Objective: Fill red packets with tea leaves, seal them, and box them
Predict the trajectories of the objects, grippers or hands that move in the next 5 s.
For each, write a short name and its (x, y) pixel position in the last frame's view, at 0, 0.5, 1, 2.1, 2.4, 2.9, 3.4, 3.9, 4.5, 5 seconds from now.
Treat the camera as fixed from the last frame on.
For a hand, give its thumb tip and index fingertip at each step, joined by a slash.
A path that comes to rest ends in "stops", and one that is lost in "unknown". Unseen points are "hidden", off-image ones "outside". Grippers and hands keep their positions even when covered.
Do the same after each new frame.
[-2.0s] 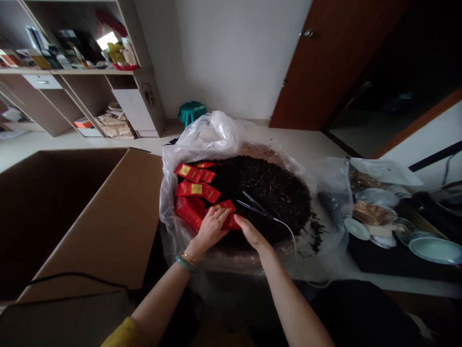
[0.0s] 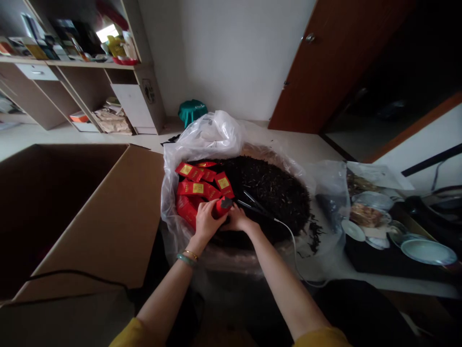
red tea packet: (222, 206) (223, 206) (223, 207) (223, 208) (222, 208) (222, 213) (223, 212) (223, 212) (226, 211) (228, 232)
left hand: (225, 212)/(219, 200) (225, 212)/(219, 200) (225, 212)/(220, 200) (224, 215)/(221, 201) (225, 215)/(218, 200) (225, 216)/(220, 201) (224, 217)/(220, 198) (226, 218)/(222, 200) (227, 212)/(223, 206) (229, 213)/(229, 215)
right hand: (222, 229)/(219, 209) (236, 235)/(229, 215) (236, 222)/(229, 212) (227, 206)/(221, 195) (230, 207)/(224, 194) (231, 214)/(223, 210) (222, 216)/(221, 209) (227, 213)/(223, 208) (242, 205)/(237, 199) (233, 213)/(232, 213)

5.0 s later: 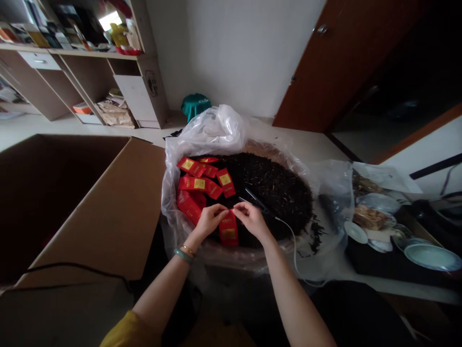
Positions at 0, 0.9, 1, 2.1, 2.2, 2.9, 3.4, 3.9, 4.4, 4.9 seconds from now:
red tea packet: (228, 228) (229, 218) (229, 217) (227, 222) (227, 222) (225, 222) (226, 224) (223, 220) (228, 223) (224, 223)
black handheld heat sealer: (259, 204) (259, 204) (254, 197) (237, 203) (236, 204) (236, 205) (237, 206) (254, 201) (257, 211) (257, 211)
left hand: (229, 210)/(229, 212) (239, 215)/(235, 210) (238, 214)/(234, 210) (238, 217)/(236, 213) (238, 217)/(236, 212) (231, 206)/(230, 202) (234, 209)/(231, 200) (228, 202)/(227, 203) (227, 202)/(229, 205) (228, 202)/(228, 201)
right hand: (233, 210)/(233, 209) (246, 200)/(246, 198) (251, 205)/(253, 192) (237, 211)/(233, 202) (237, 212)/(233, 202) (237, 212)/(232, 204) (238, 212)/(233, 204) (255, 207)/(258, 198) (231, 206)/(232, 210) (232, 207)/(233, 209)

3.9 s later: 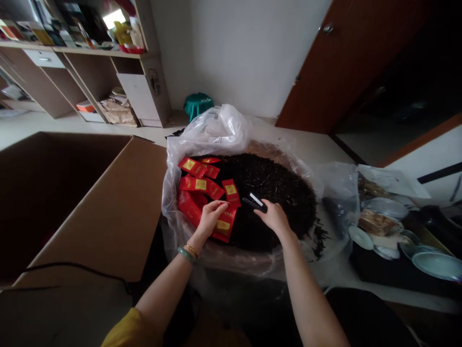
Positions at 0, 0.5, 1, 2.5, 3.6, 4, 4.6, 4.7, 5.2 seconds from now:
red tea packet: (224, 224) (229, 226) (225, 226) (232, 198) stops
red tea packet: hidden hidden hidden hidden (192, 206) (197, 216) (219, 219) (221, 221) (218, 224)
black handheld heat sealer: (256, 203) (259, 212) stops
left hand: (229, 204)/(228, 204) (229, 204)/(230, 207) (229, 204)/(229, 202) (238, 244)/(240, 239) (201, 212)/(197, 208) (197, 216)/(197, 209) (210, 218)/(209, 208) (215, 218)/(215, 210) (211, 214)/(215, 209)
right hand: (257, 209)/(260, 200) (233, 208)/(233, 212) (233, 209)/(234, 211) (206, 222)/(206, 221) (208, 232)/(208, 224) (207, 234)/(210, 231) (225, 208)/(221, 206) (222, 211)/(220, 207) (225, 211)/(223, 204)

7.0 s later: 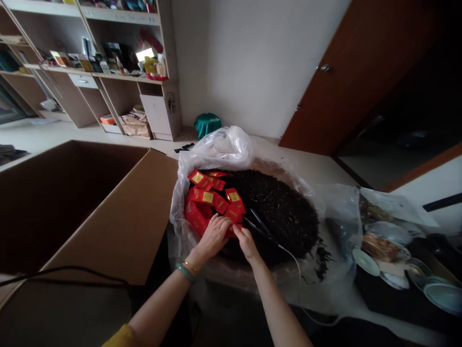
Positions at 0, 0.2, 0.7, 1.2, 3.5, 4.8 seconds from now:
red tea packet: (232, 229) (232, 231) (233, 237) (234, 241) (233, 236) (233, 236)
bunch of red tea packets: (211, 191) (211, 191) (211, 191) (211, 196) (217, 210) (217, 207)
left hand: (226, 234)/(234, 224) (228, 236)/(234, 225) (236, 222)/(241, 205) (239, 216)/(241, 208) (220, 197)/(216, 194) (210, 187)/(210, 187)
right hand: (232, 223)/(225, 226) (233, 221)/(226, 225) (245, 223)/(240, 229) (242, 227)/(239, 239) unknown

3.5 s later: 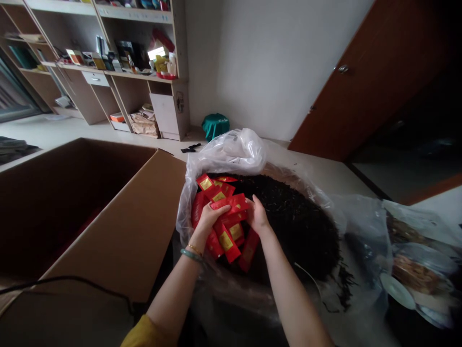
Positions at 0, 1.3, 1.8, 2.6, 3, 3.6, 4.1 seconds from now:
red tea packet: (248, 251) (248, 251) (248, 251) (248, 251) (248, 251) (253, 237) (249, 235)
bunch of red tea packets: (226, 218) (225, 214) (175, 189) (79, 240) (79, 240) hidden hidden
left hand: (231, 206)/(226, 201) (221, 195)/(221, 193) (127, 184)/(133, 180) (13, 209)/outside (210, 223)/(216, 214) (247, 243)/(252, 233) (240, 236)/(244, 228)

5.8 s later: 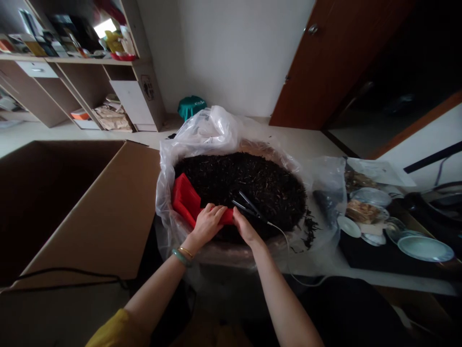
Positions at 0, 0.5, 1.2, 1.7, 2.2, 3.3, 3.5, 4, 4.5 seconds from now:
red tea packet: (227, 216) (219, 206) stops
left hand: (221, 223)/(228, 207) (218, 212)/(216, 200) (220, 213)/(214, 200) (220, 213)/(215, 200) (220, 214)/(216, 200) (218, 210)/(213, 197) (216, 210)/(210, 196) (220, 212)/(214, 198) (219, 212)/(213, 197)
right hand: (234, 207)/(219, 214) (224, 228)/(225, 207) (233, 225)/(228, 219) (237, 227)/(230, 222) (223, 204)/(216, 196) (221, 238)/(215, 209) (217, 237)/(213, 212) (234, 208)/(229, 205) (227, 200)/(219, 195)

